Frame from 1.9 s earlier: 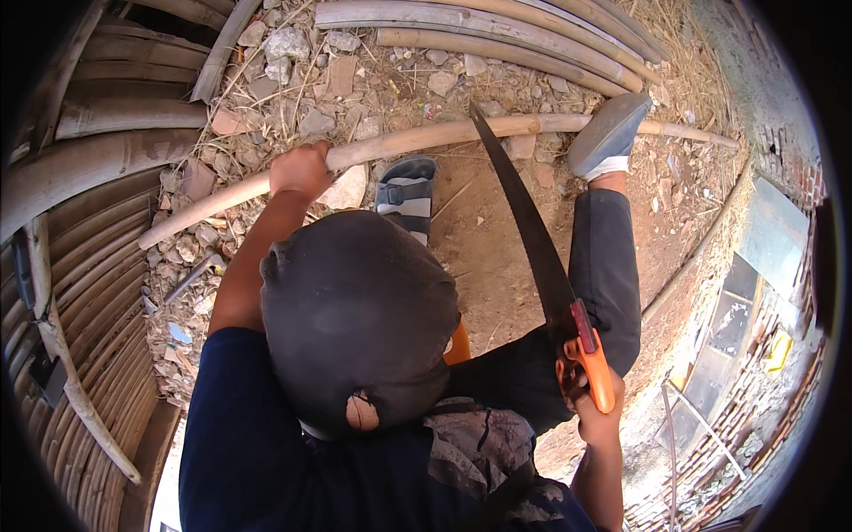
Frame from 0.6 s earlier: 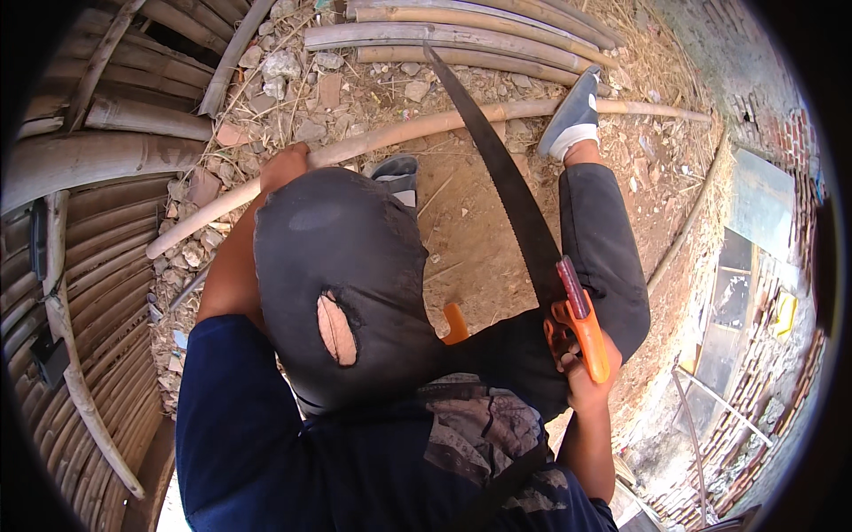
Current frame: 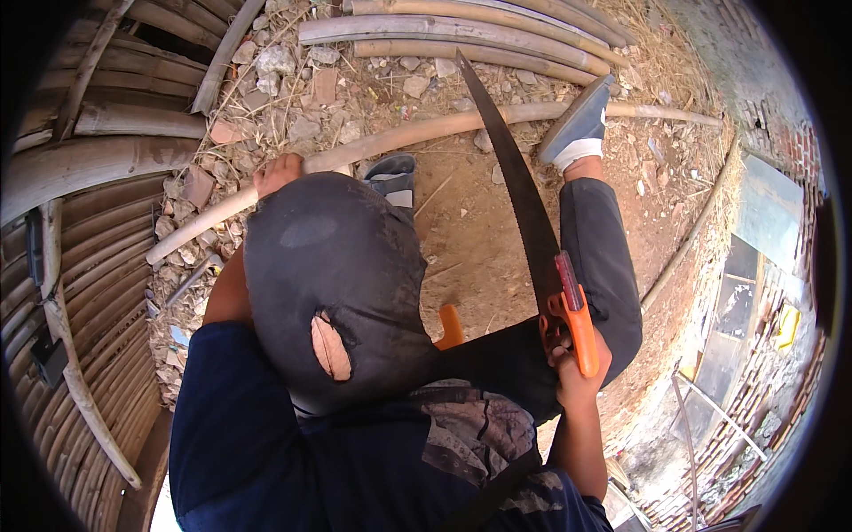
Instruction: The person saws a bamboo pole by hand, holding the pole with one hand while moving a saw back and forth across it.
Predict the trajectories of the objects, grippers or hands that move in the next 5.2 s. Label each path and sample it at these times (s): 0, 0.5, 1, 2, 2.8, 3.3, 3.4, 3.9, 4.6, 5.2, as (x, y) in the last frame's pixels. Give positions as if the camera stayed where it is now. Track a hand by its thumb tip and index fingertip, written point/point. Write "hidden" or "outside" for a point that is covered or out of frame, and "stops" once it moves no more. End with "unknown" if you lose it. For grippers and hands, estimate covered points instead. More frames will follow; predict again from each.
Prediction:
hand saw with orange handle: (530, 213) (537, 213) (519, 214) (509, 214) (517, 210) (502, 197) (495, 189) (480, 190) (496, 197) (509, 207)
long thin bamboo pole: (429, 129) (432, 117) (427, 117) (416, 119) stops
left hand: (307, 174)/(296, 159) (318, 166)/(298, 151) (320, 163)/(306, 145) (317, 162)/(312, 148) stops
right hand: (561, 352)/(563, 341) (565, 357)/(572, 347) (546, 340)/(551, 329) (547, 337)/(544, 323) (570, 334)/(571, 323) (540, 314)/(539, 299) (540, 306)/(534, 292) (505, 279)/(505, 265) (534, 310)/(538, 278) (559, 323)/(555, 293)

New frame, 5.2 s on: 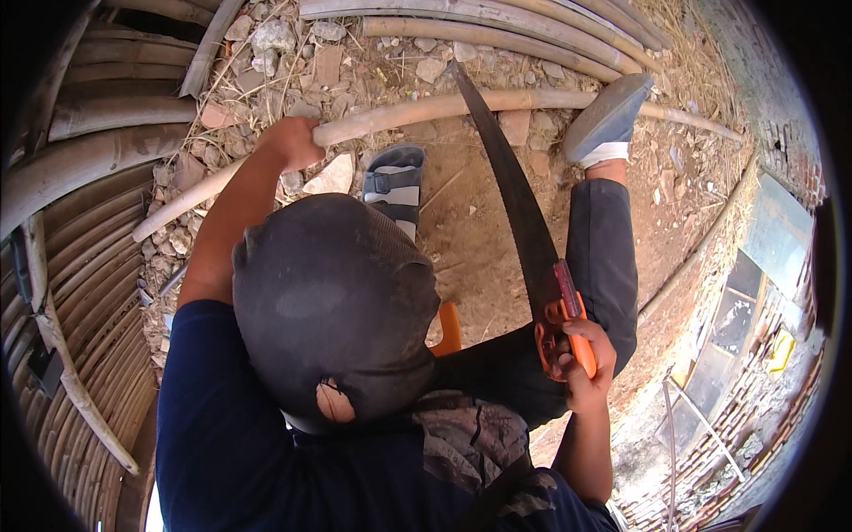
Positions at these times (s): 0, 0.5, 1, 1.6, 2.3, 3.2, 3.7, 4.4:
hand saw with orange handle: (526, 223) (510, 203) (513, 208) (510, 209) (515, 213) (526, 242) (522, 243) (521, 222)
right hand: (563, 354)/(564, 325) (546, 335)/(540, 301) (545, 346)/(543, 313) (538, 333)/(534, 301) (535, 340)/(578, 282) (544, 383)/(552, 375) (539, 380)/(546, 368) (538, 356)/(546, 350)

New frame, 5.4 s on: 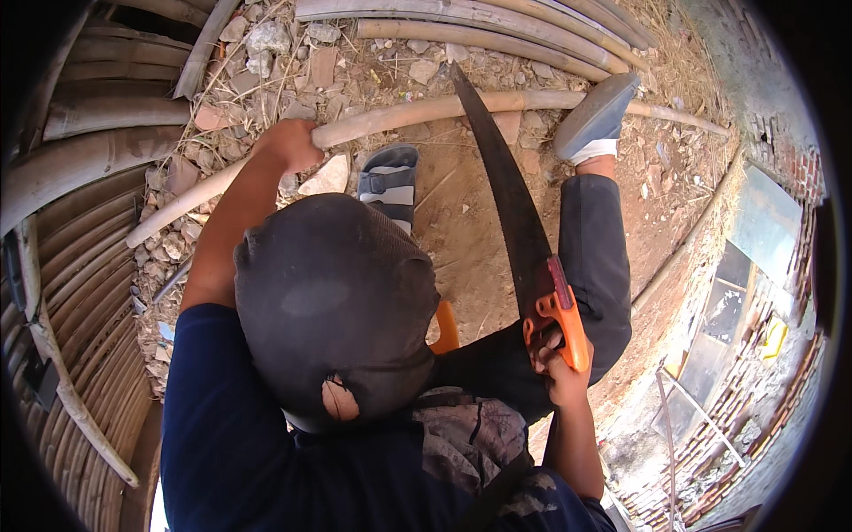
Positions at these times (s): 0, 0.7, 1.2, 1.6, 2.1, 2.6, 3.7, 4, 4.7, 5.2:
hand saw with orange handle: (520, 221) (508, 183) (518, 211) (522, 219) (516, 204) (508, 193) (516, 226) (498, 196) (475, 212) (487, 223)
right hand: (539, 343)/(548, 335) (534, 300)/(540, 292) (544, 335)/(551, 329) (554, 350)/(557, 337) (548, 339)/(550, 325) (539, 319)/(542, 308) (539, 353)/(545, 348) (515, 320)/(519, 313) (495, 335)/(499, 329) (500, 356)/(502, 351)

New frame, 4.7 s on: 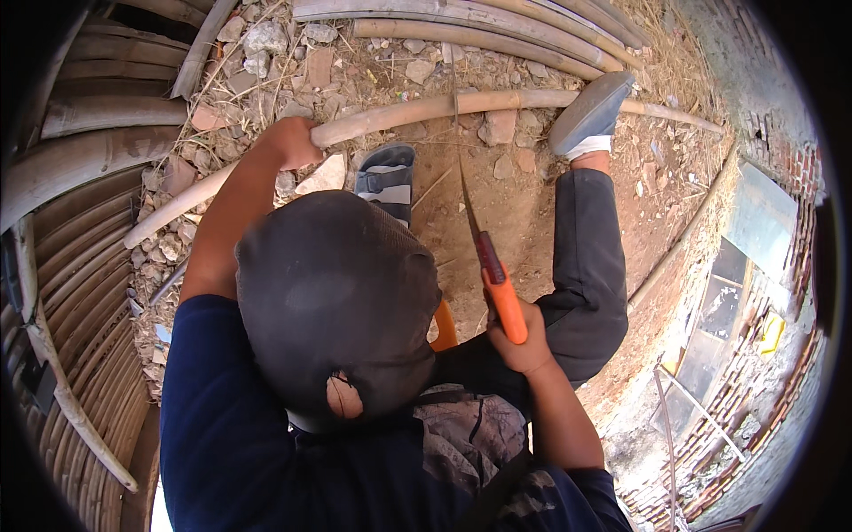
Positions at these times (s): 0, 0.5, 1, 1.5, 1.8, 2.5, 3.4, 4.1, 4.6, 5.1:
hand saw with orange handle: (470, 209) (483, 220) (501, 209) (508, 221) (507, 212) (532, 220) (486, 191) (501, 217) (495, 194) (493, 196)
right hand: (493, 332)/(496, 326) (498, 353)/(500, 348) (523, 336)/(527, 325) (534, 344)/(534, 338) (534, 332)/(535, 323) (553, 348)/(553, 342) (533, 302)/(507, 308) (516, 336)/(514, 307) (520, 314)/(513, 292) (516, 313)/(513, 298)

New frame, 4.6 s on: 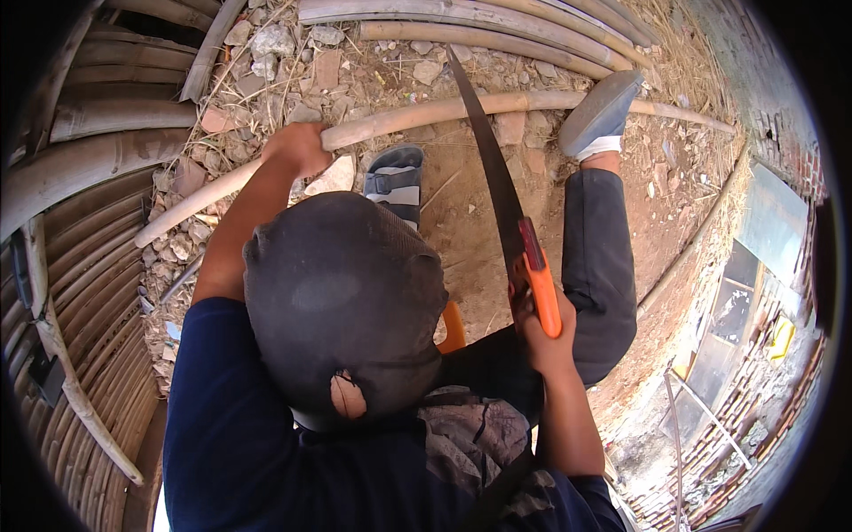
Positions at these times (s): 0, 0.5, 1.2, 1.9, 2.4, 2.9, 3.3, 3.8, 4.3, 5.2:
hand saw with orange handle: (503, 196) (501, 198) (494, 188) (490, 185) (512, 222) (517, 227) (500, 202) (534, 231) (549, 247) (519, 241)
left hand: (320, 157)/(320, 135) (319, 157)/(321, 138) (318, 157)/(320, 138) (321, 159)/(322, 141) (320, 157)/(318, 139) (320, 153)/(318, 137) (322, 155)/(321, 137) (332, 161)/(319, 140) (318, 156)/(305, 145) (326, 163)/(317, 145)
right hand: (527, 316)/(520, 294) (523, 315)/(520, 300) (523, 308)/(513, 285) (515, 302)/(513, 290) (536, 343)/(536, 333) (547, 355)/(541, 337) (524, 321)/(525, 313) (551, 377)/(556, 368) (550, 398)/(559, 392) (544, 367)/(549, 356)

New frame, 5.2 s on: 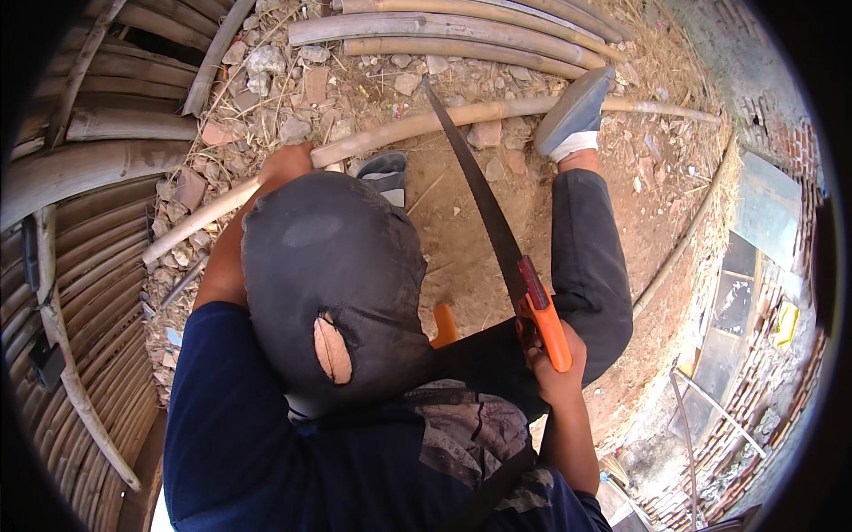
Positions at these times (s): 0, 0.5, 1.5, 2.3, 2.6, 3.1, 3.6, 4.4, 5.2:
hand saw with orange handle: (499, 230) (504, 229) (501, 206) (478, 171) (494, 192) (506, 197) (496, 194) (502, 211) (505, 215)
right hand: (533, 353)/(537, 342) (543, 357)/(542, 340) (545, 321)/(542, 307) (504, 270)/(511, 262) (526, 289)/(530, 285) (547, 303)/(551, 300) (529, 303)/(535, 301) (533, 325)/(537, 317) (532, 336)/(539, 329)

